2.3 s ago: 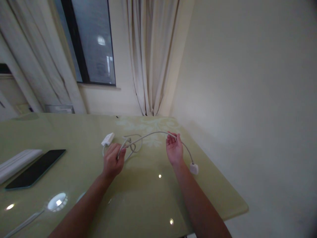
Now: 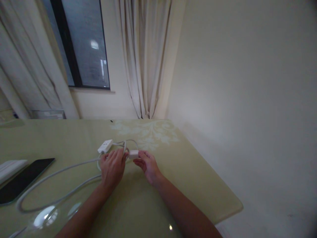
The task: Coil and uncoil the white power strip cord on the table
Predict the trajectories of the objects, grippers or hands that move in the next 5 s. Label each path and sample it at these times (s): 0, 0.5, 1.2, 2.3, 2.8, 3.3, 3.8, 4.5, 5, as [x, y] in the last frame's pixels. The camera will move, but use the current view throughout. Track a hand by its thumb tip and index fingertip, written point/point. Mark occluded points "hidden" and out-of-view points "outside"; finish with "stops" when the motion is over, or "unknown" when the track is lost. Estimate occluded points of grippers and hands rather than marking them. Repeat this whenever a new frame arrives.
white power strip with cord: [105, 146] [108, 148] [109, 148] [134, 143] [131, 142] [128, 142] [127, 142] [125, 143] [123, 141]
left hand: [127, 153]/[127, 151] [137, 162]/[139, 151] [139, 163]/[141, 156] [101, 146]/[98, 145] [132, 154]/[134, 152] [121, 146]/[122, 145] [138, 163]/[145, 159] [140, 164]/[143, 156] [99, 145]/[102, 139]
right hand: [138, 151]/[136, 152] [133, 157]/[135, 155] [140, 150]/[136, 154] [179, 139]/[174, 140] [164, 139]/[160, 140] [133, 159]/[128, 160] [144, 149]/[141, 153] [148, 149]/[147, 149] [161, 141]/[160, 139]

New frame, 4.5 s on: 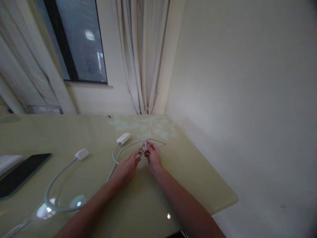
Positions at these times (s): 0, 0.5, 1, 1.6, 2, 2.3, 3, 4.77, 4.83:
white power strip with cord: [123, 138] [121, 136] [111, 133] [105, 137] [107, 139] [108, 138] [112, 139] [120, 137] [121, 135]
left hand: [138, 159]/[142, 151] [97, 140]/[99, 134] [99, 142]/[102, 139] [112, 147]/[110, 141] [132, 159]/[131, 151] [132, 162]/[131, 154] [126, 150]/[140, 149] [142, 124]/[141, 129] [142, 124]/[142, 128]
right hand: [146, 144]/[146, 144] [159, 136]/[159, 135] [159, 135]/[162, 129] [134, 155]/[134, 152] [143, 146]/[145, 145] [149, 141]/[152, 143] [124, 170]/[127, 177] [144, 131]/[138, 132] [141, 124]/[138, 126]

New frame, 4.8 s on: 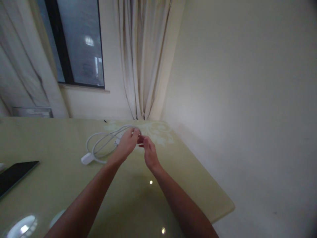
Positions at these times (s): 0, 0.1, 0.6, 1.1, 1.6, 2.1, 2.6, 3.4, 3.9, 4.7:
white power strip with cord: [117, 142] [119, 140] [121, 134] [130, 149] [130, 160] [133, 146] stops
left hand: [140, 129]/[140, 134] [140, 129]/[140, 133] [144, 133]/[140, 143] [127, 123]/[130, 127] [148, 134]/[143, 140] [153, 160]/[149, 165] [135, 141]/[133, 144] [154, 160]/[153, 164] [122, 139]/[114, 149] [121, 121]/[124, 117]
right hand: [143, 136]/[137, 137] [140, 129]/[137, 131] [135, 126]/[135, 125] unknown

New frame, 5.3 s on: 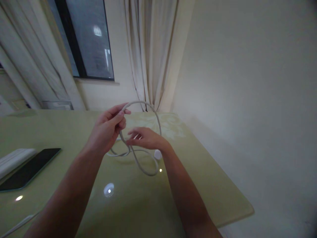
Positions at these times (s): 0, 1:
white power strip with cord: [133, 147] [143, 133]
left hand: [127, 113]/[129, 106] [95, 99]/[107, 114]
right hand: [126, 142]/[130, 137] [162, 114]/[161, 109]

